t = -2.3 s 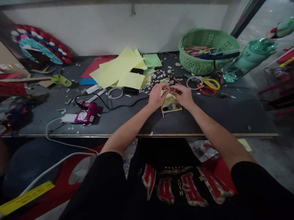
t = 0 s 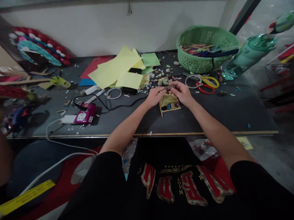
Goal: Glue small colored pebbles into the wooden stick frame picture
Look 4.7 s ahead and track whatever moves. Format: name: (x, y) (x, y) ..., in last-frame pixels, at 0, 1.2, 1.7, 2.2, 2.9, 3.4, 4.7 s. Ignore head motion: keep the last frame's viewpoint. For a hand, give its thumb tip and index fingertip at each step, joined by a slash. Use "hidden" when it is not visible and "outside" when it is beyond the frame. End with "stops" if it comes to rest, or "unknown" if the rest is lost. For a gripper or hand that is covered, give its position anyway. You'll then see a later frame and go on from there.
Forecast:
left hand: (166, 89)/(167, 93) (162, 91)/(164, 88) (162, 92)/(163, 91) (162, 92)/(164, 91) (162, 92)/(164, 91) (162, 92)/(164, 91) (159, 93)/(158, 92)
right hand: (171, 89)/(168, 85) (166, 98)/(164, 92) (163, 103)/(163, 103) (163, 104)/(163, 106) (163, 103)/(163, 104) (163, 104)/(164, 105) (167, 92)/(168, 94)

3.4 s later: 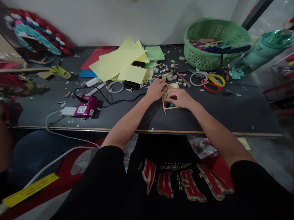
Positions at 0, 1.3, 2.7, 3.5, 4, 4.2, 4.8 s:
left hand: (165, 88)/(167, 87) (162, 89)/(161, 87) (164, 90)/(167, 88) (172, 87)/(173, 84) (171, 85)/(171, 87) (172, 86)/(172, 88) (171, 90)/(170, 91)
right hand: (166, 100)/(167, 102) (171, 88)/(172, 91) (178, 83)/(184, 67) (177, 85)/(185, 66) (174, 88)/(180, 70) (175, 87)/(179, 71) (173, 90)/(173, 74)

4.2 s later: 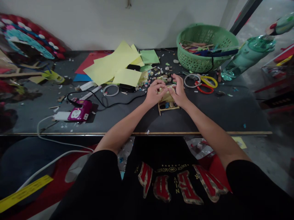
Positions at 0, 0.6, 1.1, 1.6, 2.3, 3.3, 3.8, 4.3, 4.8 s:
gray-handled scissors: (192, 80) (192, 80) (192, 80) (185, 80) (167, 84) (171, 81) (172, 82) (173, 87) (173, 88)
left hand: (167, 88)/(166, 90) (165, 92)/(165, 94) (161, 90)/(159, 86) (157, 94)/(154, 95) (165, 88)/(165, 80) (167, 89)/(168, 84) (166, 88)/(165, 77) (169, 91)/(167, 88) (168, 90)/(167, 90)
right hand: (169, 90)/(173, 74) (167, 93)/(167, 77) (184, 82)/(185, 75) (187, 86)/(185, 86) (167, 90)/(169, 89) (170, 89)/(168, 85) (171, 90)/(171, 90) (171, 91)/(170, 93) (170, 91)/(168, 91)

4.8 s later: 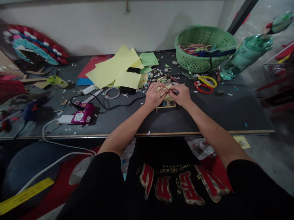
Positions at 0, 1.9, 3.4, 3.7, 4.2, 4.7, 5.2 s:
gray-handled scissors: (172, 89) (188, 81) stops
left hand: (167, 91)/(167, 91) (157, 84)/(169, 82) (152, 78)/(152, 77) (150, 73)/(149, 76) (156, 91)/(159, 87) (157, 92)/(156, 90) (169, 95)/(169, 91)
right hand: (170, 92)/(168, 92) (173, 84)/(173, 87) (174, 88)/(172, 82) (174, 88)/(172, 82) (172, 90)/(170, 84) (171, 90)/(170, 84) (168, 91)/(165, 85)

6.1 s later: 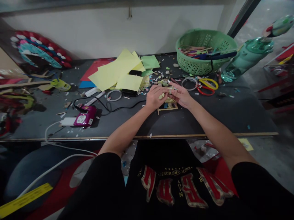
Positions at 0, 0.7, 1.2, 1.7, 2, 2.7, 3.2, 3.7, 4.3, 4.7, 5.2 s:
small yellow paper sheet: (129, 82) (129, 82) (129, 82) (129, 82) (129, 82) (129, 82) (126, 87) (122, 94) stops
left hand: (167, 93)/(168, 93) (165, 94)/(165, 95) (166, 92)/(164, 94) (162, 88)/(161, 92) (158, 87)/(159, 87) (154, 88)/(156, 88) (158, 88)/(157, 89) (163, 90)/(164, 86) (166, 93)/(166, 93) stops
right hand: (171, 91)/(168, 83) (169, 94)/(166, 85) (170, 95)/(165, 85) (170, 95)/(166, 85) (172, 89)/(172, 79) (173, 87)/(172, 79) (173, 88)/(171, 80) (171, 92)/(170, 81) (169, 94)/(168, 82) stops

